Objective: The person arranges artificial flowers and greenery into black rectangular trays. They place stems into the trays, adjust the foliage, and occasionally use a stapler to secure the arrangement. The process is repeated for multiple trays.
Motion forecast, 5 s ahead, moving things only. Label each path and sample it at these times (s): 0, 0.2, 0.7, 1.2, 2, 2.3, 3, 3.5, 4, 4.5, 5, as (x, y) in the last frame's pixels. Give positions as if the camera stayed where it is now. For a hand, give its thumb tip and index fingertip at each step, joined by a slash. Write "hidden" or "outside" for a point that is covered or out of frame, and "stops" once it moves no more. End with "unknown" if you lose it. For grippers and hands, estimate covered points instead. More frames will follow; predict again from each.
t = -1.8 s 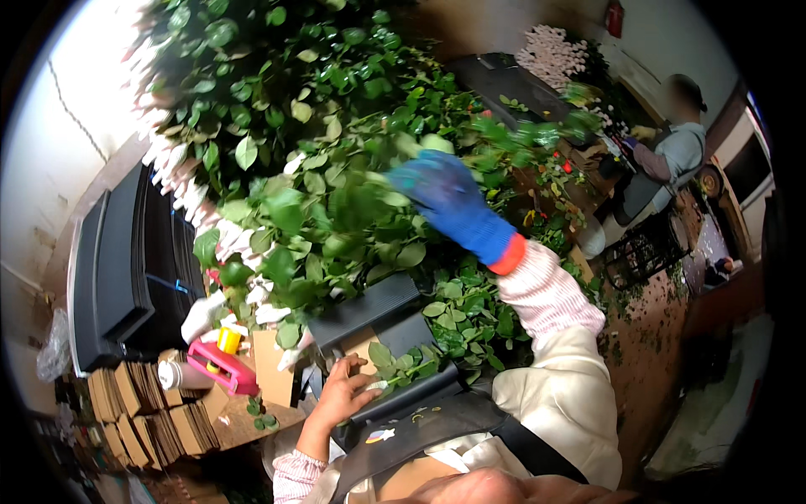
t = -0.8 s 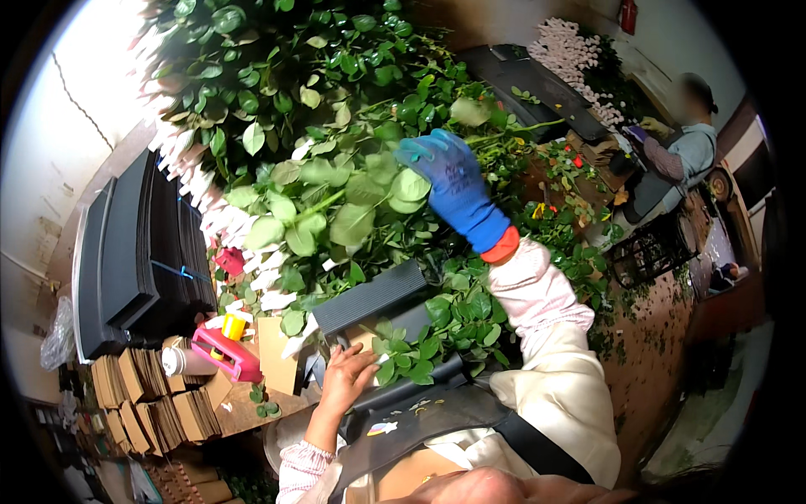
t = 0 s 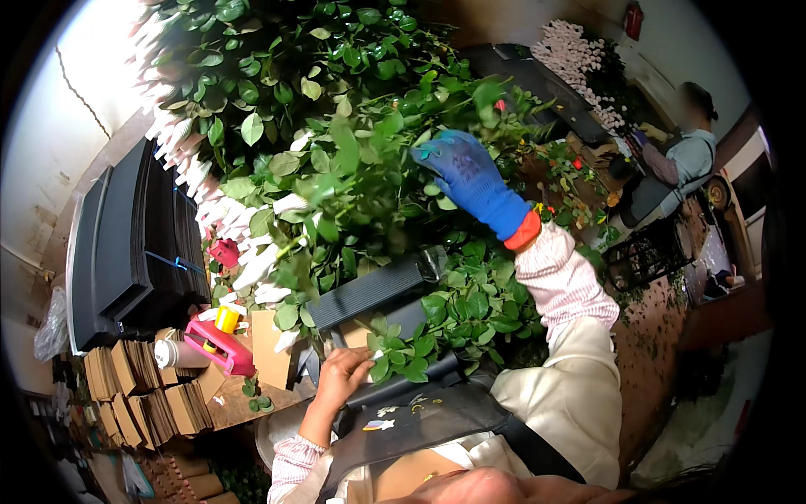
leafy rose stem: (403, 157) (428, 170) (478, 297) (460, 304) (460, 304) (460, 304) hidden hidden hidden hidden hidden
leafy rose stem: hidden hidden hidden hidden (376, 132) (360, 122) (485, 280) (471, 302) (471, 302) (471, 302) hidden
leafy rose stem: hidden hidden hidden hidden hidden hidden hidden (378, 120) (391, 53) (374, 113) (463, 280)
left hand: (371, 365)/(370, 355) (373, 363)/(373, 355) (371, 363)/(363, 342) (371, 365)/(361, 344) (369, 350)/(359, 342) (369, 350)/(357, 346) (369, 350)/(355, 327) (368, 350)/(362, 327) (367, 349)/(360, 326) (364, 345)/(358, 322) (369, 348)/(361, 330)
right hand: (441, 173)/(412, 142) (494, 160)/(459, 146) (501, 277)/(484, 270) (396, 207)/(384, 205) (418, 143)/(400, 134) (420, 112)/(391, 100) (528, 270)/(506, 262) (412, 131)/(399, 113) (477, 73)/(460, 41) (473, 75)/(451, 51) (515, 243)/(496, 219)

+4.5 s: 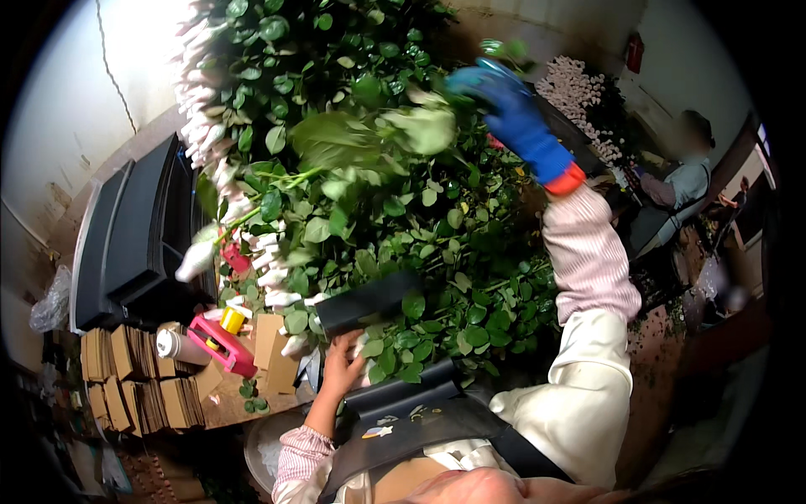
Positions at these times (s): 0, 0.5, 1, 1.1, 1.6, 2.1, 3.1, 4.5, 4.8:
leafy rose stem: (390, 136) (463, 294) (449, 298) (448, 298) (450, 306) (449, 307) (447, 308) (437, 306) (437, 306)
white mesh bud sleeves: hidden (352, 349) (352, 349) (357, 348) (355, 360) (358, 367) (311, 381) hidden hidden
left hand: (364, 354)/(359, 331) (368, 356)/(362, 339) (360, 339)/(355, 333) (353, 334)/(356, 335) (351, 344)/(349, 348) (351, 355)/(347, 366) (300, 376)/(305, 384) (387, 389)/(352, 350) (379, 375)/(355, 348)
right hand: (477, 108)/(459, 86) (510, 261)/(493, 238) (392, 329)/(398, 321) (390, 330)/(395, 321) (394, 333)/(400, 327) (393, 350)/(399, 328) (406, 355)/(398, 317) (389, 364)/(389, 354) (392, 368)/(390, 361)

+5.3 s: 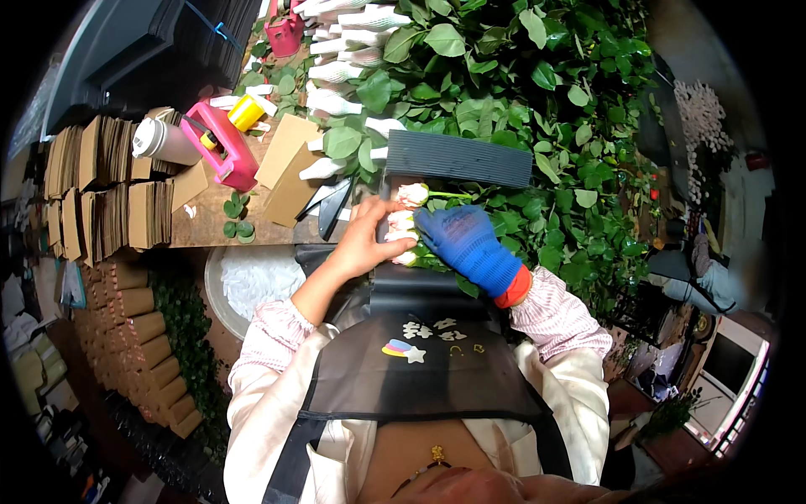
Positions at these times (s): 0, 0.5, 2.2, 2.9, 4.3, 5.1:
black corrugated wrapping sheet: (451, 184) (451, 184) (437, 213) (442, 190) (455, 200) (455, 200)
leafy rose stem: hidden hidden hidden hidden (569, 16) (536, 18)
left hand: (409, 242)/(398, 210) (409, 225)/(393, 201) (387, 202)/(388, 185) (434, 239)/(441, 198) (401, 239)/(411, 225) (401, 239)/(405, 229)
right hand: (423, 233)/(428, 218) (426, 211)/(432, 199) (455, 254)/(456, 227) (425, 237)/(428, 221) (427, 228)/(439, 224) (532, 61)/(532, 52)

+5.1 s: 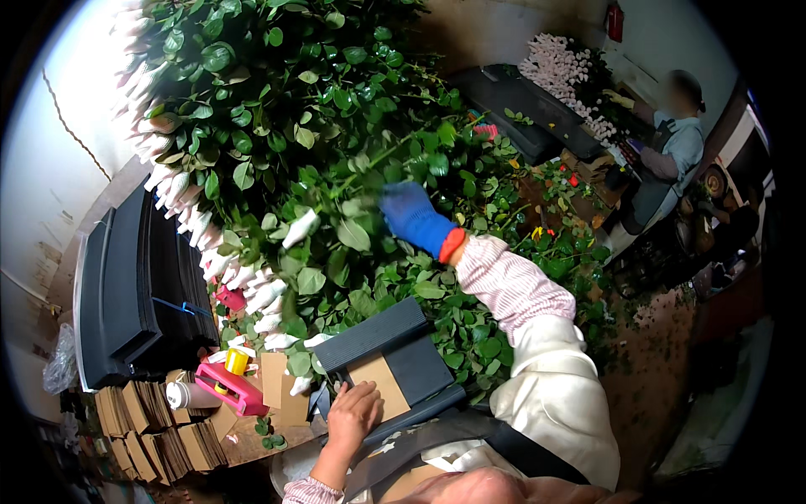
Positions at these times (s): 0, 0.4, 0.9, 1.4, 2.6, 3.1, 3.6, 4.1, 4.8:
leafy rose stem: hidden hidden (367, 220) (338, 225) hidden hidden hidden hidden hidden
leafy rose stem: hidden hidden hidden hidden (403, 302) (489, 348) (466, 361) stops
bunch of leafy roses: hidden hidden hidden hidden hidden hidden (345, 201) (326, 132) (373, 236)
left hand: (378, 402)/(376, 394) (381, 400)/(379, 392) (379, 402)/(377, 395) (379, 402)/(378, 393) (382, 405)/(375, 390) (392, 420)/(383, 396) (391, 419)/(384, 406) stops
right hand: (386, 209)/(383, 200) (393, 146)/(381, 132) (405, 213)/(376, 200) (371, 246)/(360, 225) (402, 313)/(371, 311) (510, 337)/(497, 332) (380, 193)/(369, 183) (390, 119)/(382, 109) (394, 127)/(367, 115)

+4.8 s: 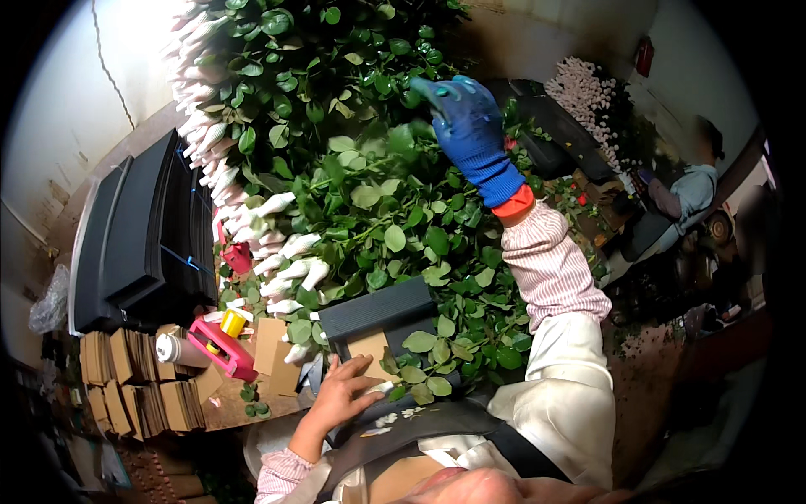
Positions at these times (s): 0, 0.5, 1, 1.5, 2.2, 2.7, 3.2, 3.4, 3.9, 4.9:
leafy rose stem: hidden (407, 168) (445, 253) (481, 323) (469, 338) stops
leafy rose stem: hidden hidden hidden (444, 260) (444, 260) (403, 178) hidden hidden hidden hidden
leafy rose stem: hidden hidden hidden hidden hidden hidden (400, 197) (402, 179) (396, 149) (389, 143)
right hand: (433, 115)/(410, 99) (427, 167)/(414, 157) (498, 243)/(463, 229) (502, 312)/(497, 305) (521, 303)/(520, 284) (444, 172)/(429, 162) (433, 190)/(420, 178) (435, 169)/(418, 157) (445, 155)/(430, 130) (396, 156)/(400, 151)

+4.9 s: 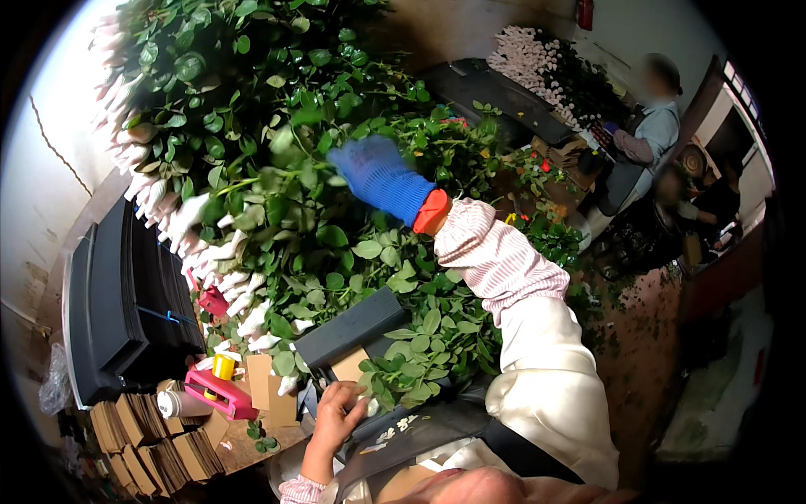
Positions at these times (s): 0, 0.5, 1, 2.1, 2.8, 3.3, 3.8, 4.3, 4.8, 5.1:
leafy rose stem: (321, 164) (326, 202) (434, 325) (434, 345) (434, 345) (434, 345) (434, 345) (434, 345) hidden hidden
leafy rose stem: hidden hidden hidden (311, 167) (321, 185) hidden hidden hidden hidden hidden
leafy rose stem: hidden hidden hidden hidden hidden (349, 222) (360, 194) (364, 171) (444, 297) (455, 303)
left hand: (365, 404)/(361, 392) (365, 402)/(361, 391) (366, 397)/(344, 372) (367, 403)/(356, 377) (370, 402)/(359, 377) (368, 402)/(356, 377) (369, 398)/(358, 373) (367, 398)/(356, 373) (359, 386)/(339, 365) (359, 387)/(347, 365)
right hand: (333, 174)/(336, 169) (347, 197)/(336, 194) (464, 306)/(442, 305) (334, 158)/(322, 158) (364, 245)/(365, 234) (370, 223)/(368, 217) (379, 193)/(375, 181) (400, 181)/(393, 168) (484, 272)/(471, 265) (483, 287)/(476, 278)

